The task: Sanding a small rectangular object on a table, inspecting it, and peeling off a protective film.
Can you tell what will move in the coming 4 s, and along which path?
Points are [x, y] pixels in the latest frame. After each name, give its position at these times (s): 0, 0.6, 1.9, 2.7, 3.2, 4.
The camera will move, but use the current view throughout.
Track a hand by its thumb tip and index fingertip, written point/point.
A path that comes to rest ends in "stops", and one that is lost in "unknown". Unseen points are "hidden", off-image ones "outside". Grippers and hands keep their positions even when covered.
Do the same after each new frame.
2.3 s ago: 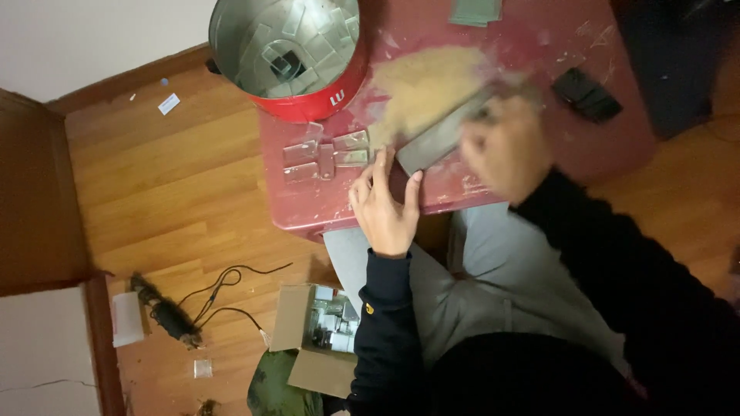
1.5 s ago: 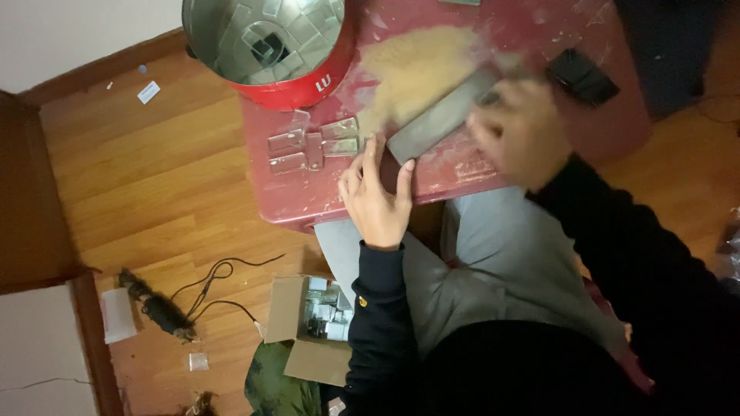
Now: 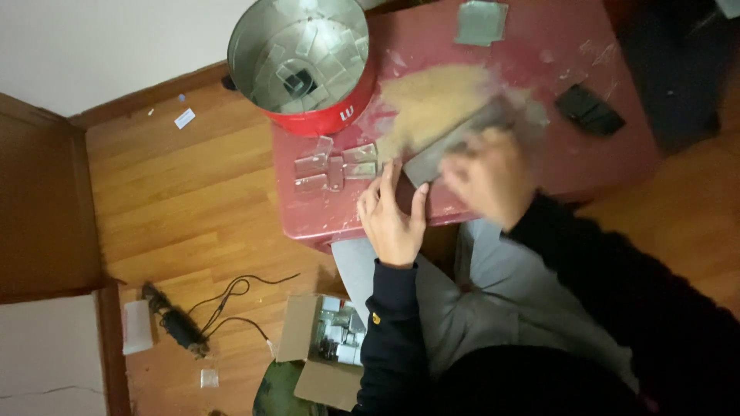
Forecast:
small clear rectangular plate: [458, 149] [484, 121] [493, 238] [510, 226] [505, 221] [503, 233]
left hand: [427, 186]/[391, 161] [426, 188]/[390, 165] [481, 212]/[471, 173] [508, 233]/[503, 205] [504, 228]/[504, 217] [503, 230]/[505, 231]
right hand: [442, 168]/[448, 164] [461, 131]/[480, 124] [492, 219]/[495, 251] [526, 211]/[514, 242] [513, 215]/[508, 227] [509, 235]/[500, 221]

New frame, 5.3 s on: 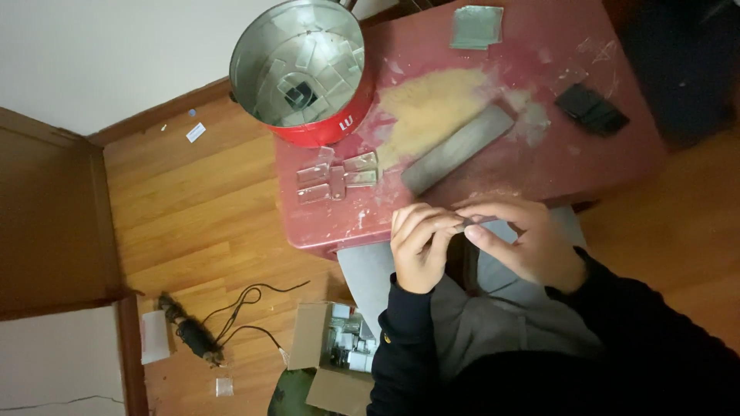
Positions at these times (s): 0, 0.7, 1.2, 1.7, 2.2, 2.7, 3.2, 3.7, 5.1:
small clear rectangular plate: [468, 223] [473, 224] [472, 200] [466, 160] [464, 159] [472, 142] [467, 138] [471, 150] [474, 142]
left hand: [459, 220]/[464, 220] [470, 220]/[468, 220] [442, 209]/[443, 192] [419, 188]/[404, 172] stops
right hand: [467, 230]/[458, 211] [470, 244]/[469, 211] [467, 210]/[471, 179] [449, 162]/[455, 144] [450, 162]/[450, 148] [461, 143]/[464, 128] [455, 140]/[461, 126] [456, 149]/[462, 140] [460, 141]/[468, 133]

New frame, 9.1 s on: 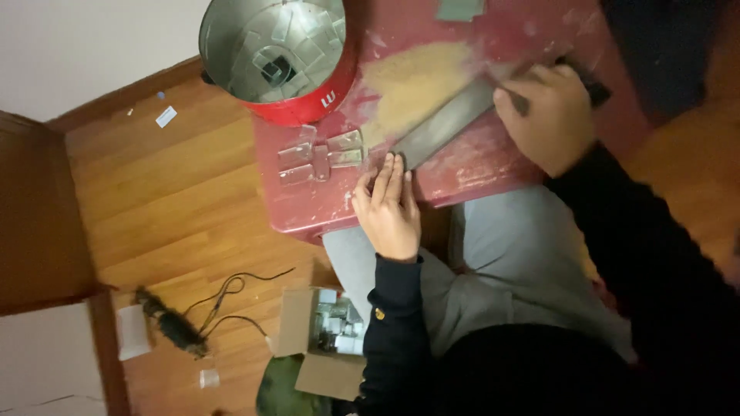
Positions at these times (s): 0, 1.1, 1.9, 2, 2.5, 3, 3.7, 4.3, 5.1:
small clear rectangular plate: [512, 97] [485, 195] [498, 231] [496, 232] [485, 202] [477, 206] [471, 245] [471, 286] [470, 293]
left hand: [406, 176]/[398, 155] [483, 200]/[478, 182] [489, 223]/[491, 189] [486, 224]/[486, 196] [472, 201]/[467, 194] [464, 193]/[460, 193] [452, 237]/[450, 244] [446, 278]/[451, 291] [467, 292]/[447, 275]
right hand: [501, 92]/[507, 84] [490, 176]/[504, 224] [484, 197]/[511, 237] [482, 205]/[502, 243] [500, 180]/[490, 183] [496, 209]/[496, 207] [466, 253]/[466, 233] [493, 295]/[494, 284] [495, 308]/[495, 308]

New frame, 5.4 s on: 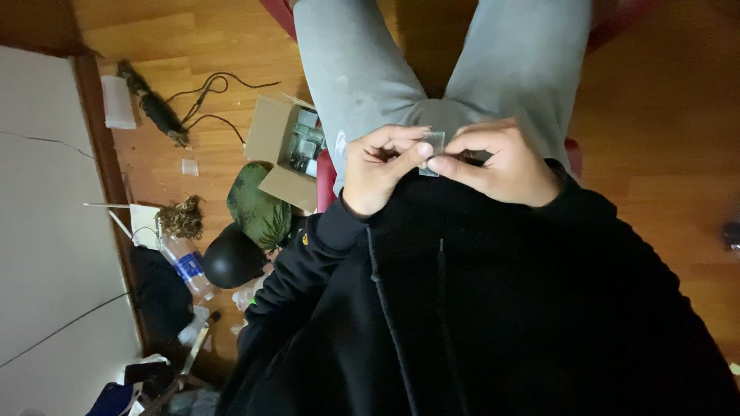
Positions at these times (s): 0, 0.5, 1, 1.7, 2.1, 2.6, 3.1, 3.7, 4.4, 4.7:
small clear rectangular plate: [431, 154] [430, 158] [433, 163] [422, 150] [426, 158] [424, 161] [434, 148] [418, 143] [418, 138] [422, 136]
left hand: [428, 148]/[422, 130] [429, 151]/[428, 133] [432, 156]/[430, 140] [416, 141]/[412, 127] [424, 148]/[424, 135] [422, 148]/[427, 130] [410, 142]/[426, 121] [403, 151]/[422, 117] [410, 145]/[423, 128] [414, 142]/[422, 125]
right hand: [433, 162]/[446, 168] [427, 179]/[429, 123] [435, 165]/[437, 135] [430, 174]/[428, 126] [439, 167]/[432, 115] [430, 176]/[433, 120] [422, 166]/[430, 109] [415, 184]/[418, 131] [417, 164]/[425, 116] [438, 148]/[425, 109]

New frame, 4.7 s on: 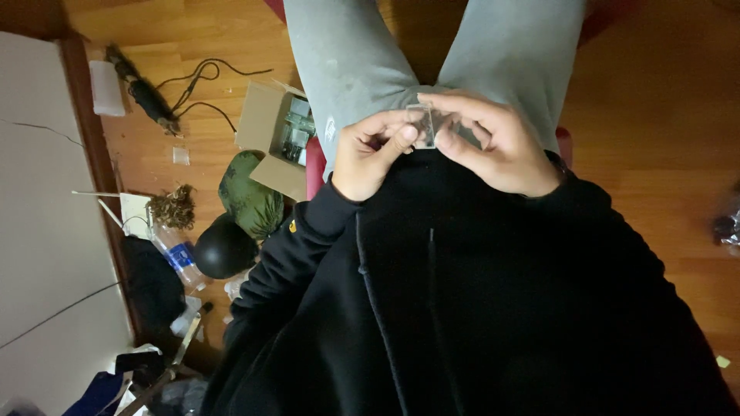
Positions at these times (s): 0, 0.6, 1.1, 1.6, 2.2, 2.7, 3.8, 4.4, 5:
small clear rectangular plate: [421, 127] [417, 135] [417, 157] [415, 158] [417, 161] [390, 151] [426, 142] [425, 140] hidden
left hand: [412, 133]/[420, 116] [402, 128]/[425, 104] [415, 182]/[424, 116] [416, 199]/[423, 120] [428, 194]/[424, 127] [392, 180]/[391, 95] [423, 161]/[424, 115] [398, 151]/[400, 140] [305, 191]/[309, 193]
right hand: [437, 140]/[425, 99] [430, 134]/[422, 129] [416, 168]/[407, 162] [416, 171]/[405, 166] [439, 145]/[433, 121] [440, 137]/[435, 117] [433, 151]/[443, 132] [441, 140]/[454, 122] [526, 58]/[528, 39]

